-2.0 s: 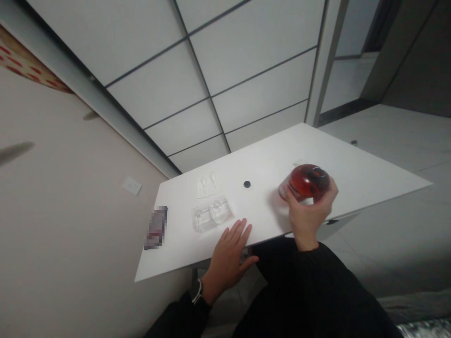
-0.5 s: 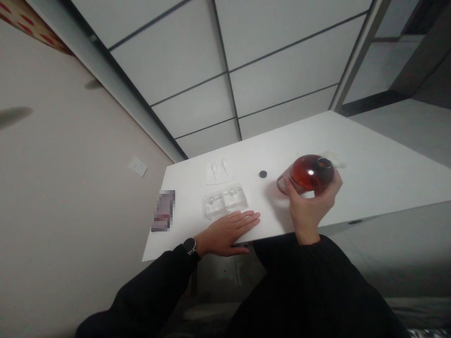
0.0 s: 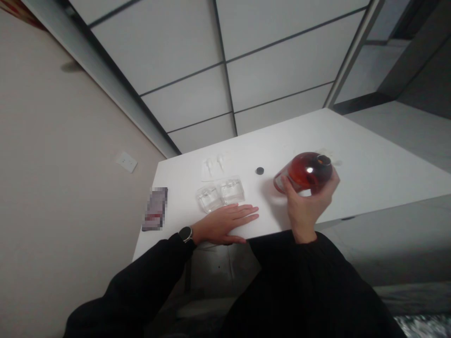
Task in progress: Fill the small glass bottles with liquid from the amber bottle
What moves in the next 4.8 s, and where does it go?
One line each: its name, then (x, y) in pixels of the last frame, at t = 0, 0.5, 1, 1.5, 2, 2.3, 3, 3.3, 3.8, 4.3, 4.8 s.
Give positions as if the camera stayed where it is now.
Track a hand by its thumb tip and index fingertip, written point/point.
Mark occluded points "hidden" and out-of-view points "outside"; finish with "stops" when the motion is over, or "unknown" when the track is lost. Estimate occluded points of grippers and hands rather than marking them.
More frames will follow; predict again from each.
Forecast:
amber bottle: (306, 174) (299, 172) (295, 174) (289, 178) (290, 179) (269, 188) (236, 204) stops
small clear square glass bottle: (209, 199) (209, 198) (211, 199) (211, 199) (211, 199) (210, 198) (196, 206) (200, 204) (199, 202) stops
left hand: (247, 247)/(261, 216) (257, 231)/(264, 207) (267, 225)/(268, 201) (274, 251)/(267, 216) (200, 247)/(198, 227) (216, 209)/(195, 189) (205, 217)/(192, 188) (211, 217)/(196, 180) (212, 213)/(201, 180) (213, 213)/(207, 179) (212, 215)/(209, 180)
right hand: (278, 178)/(321, 161) (273, 178)/(314, 161) (268, 180)/(309, 162) (267, 183)/(303, 165) (270, 182)/(304, 165) (253, 197)/(275, 173) (229, 221)/(234, 188) stops

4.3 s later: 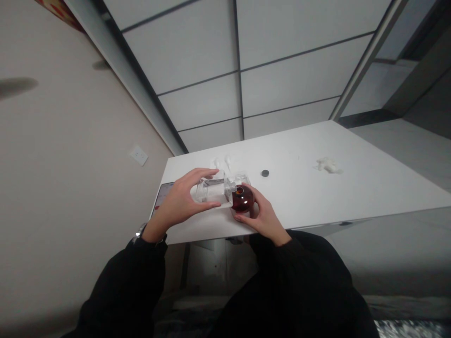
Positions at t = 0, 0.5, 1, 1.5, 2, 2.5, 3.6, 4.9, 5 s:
left hand: (223, 204)/(219, 173) (222, 204)/(221, 174) (223, 205)/(223, 174) (223, 204)/(225, 174) (223, 203)/(226, 174) (221, 201)/(228, 174) (224, 198)/(229, 173) (225, 195)/(233, 173) (226, 195)/(233, 173)

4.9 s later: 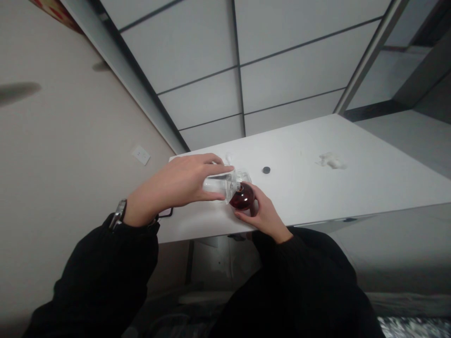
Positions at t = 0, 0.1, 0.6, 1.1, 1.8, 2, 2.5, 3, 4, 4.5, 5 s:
small clear square glass bottle: (219, 185) (219, 185) (221, 184) (224, 182) (230, 181) (231, 181) (236, 181) (238, 181) (211, 184) (205, 184) (212, 179)
left hand: (225, 192)/(233, 170) (225, 192)/(232, 171) (226, 192)/(233, 171) (231, 192)/(236, 174) (235, 193)/(237, 179) (237, 195)/(241, 177) (235, 190)/(244, 175) (243, 191)/(246, 176) (216, 192)/(219, 167) (200, 193)/(196, 169) (216, 192)/(208, 157)

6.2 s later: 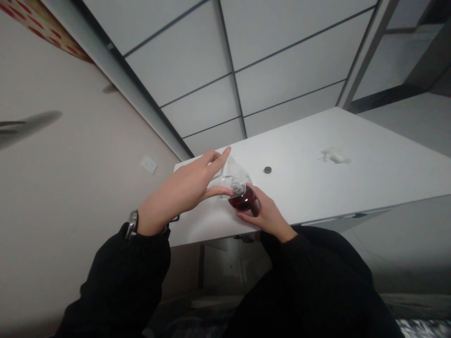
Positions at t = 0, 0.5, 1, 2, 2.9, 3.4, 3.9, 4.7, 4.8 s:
small clear square glass bottle: (227, 176) (230, 176) (232, 175) (235, 175) (235, 175) (229, 174) (221, 174) (211, 181) (212, 181)
left hand: (233, 192)/(233, 151) (237, 189)/(237, 149) (240, 187)/(241, 150) (242, 188)/(243, 153) (239, 189)/(238, 157) (238, 188)/(238, 153) (226, 185)/(225, 154) (210, 197)/(207, 163) (213, 197)/(209, 161)

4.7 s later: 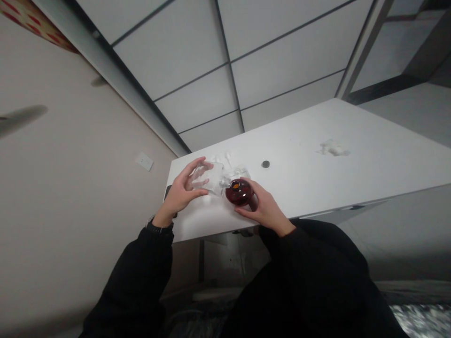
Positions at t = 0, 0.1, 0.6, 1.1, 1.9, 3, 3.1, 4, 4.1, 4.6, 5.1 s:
amber bottle: (241, 193) (241, 193) (241, 193) (241, 194) (242, 195) (242, 194) (241, 193) (241, 193) (242, 192) (266, 181) (260, 185)
small clear square glass bottle: (209, 177) (210, 176) (214, 173) (223, 172) (234, 171) (229, 169) (222, 170) (210, 184) stops
left hand: (209, 193)/(205, 158) (211, 193)/(207, 157) (216, 192)/(213, 145) (222, 192)/(228, 142) (239, 187)/(245, 144) (232, 188)/(233, 146) (227, 189)/(227, 149) (212, 192)/(206, 179) (212, 191)/(201, 174) (247, 188)/(233, 161) (175, 193)/(162, 188)

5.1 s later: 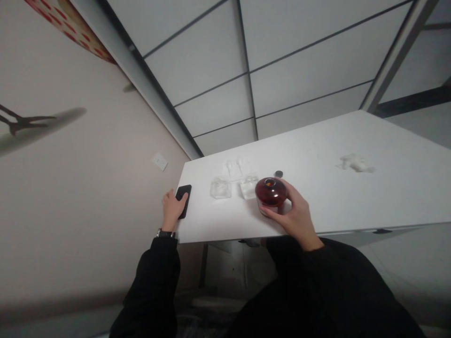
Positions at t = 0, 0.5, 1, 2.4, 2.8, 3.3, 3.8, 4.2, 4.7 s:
amber bottle: (271, 194) (257, 199) (256, 200) (256, 200) (256, 201) (256, 201) (257, 200) (257, 201) (266, 198)
left hand: (185, 193)/(174, 188) (190, 197)/(175, 190) (173, 214)/(176, 209) (168, 223)/(176, 214) (171, 221)/(175, 208) (172, 217)/(176, 207) (185, 213)/(175, 203) (185, 211)/(173, 204) (232, 214)/(226, 196)
right hand: (260, 206)/(273, 178) (249, 213)/(256, 185) (247, 213)/(256, 185) (248, 213)/(257, 186) (248, 213)/(257, 186) (247, 213)/(256, 185) (248, 213)/(257, 185) (248, 213)/(257, 185) (256, 207)/(268, 181)

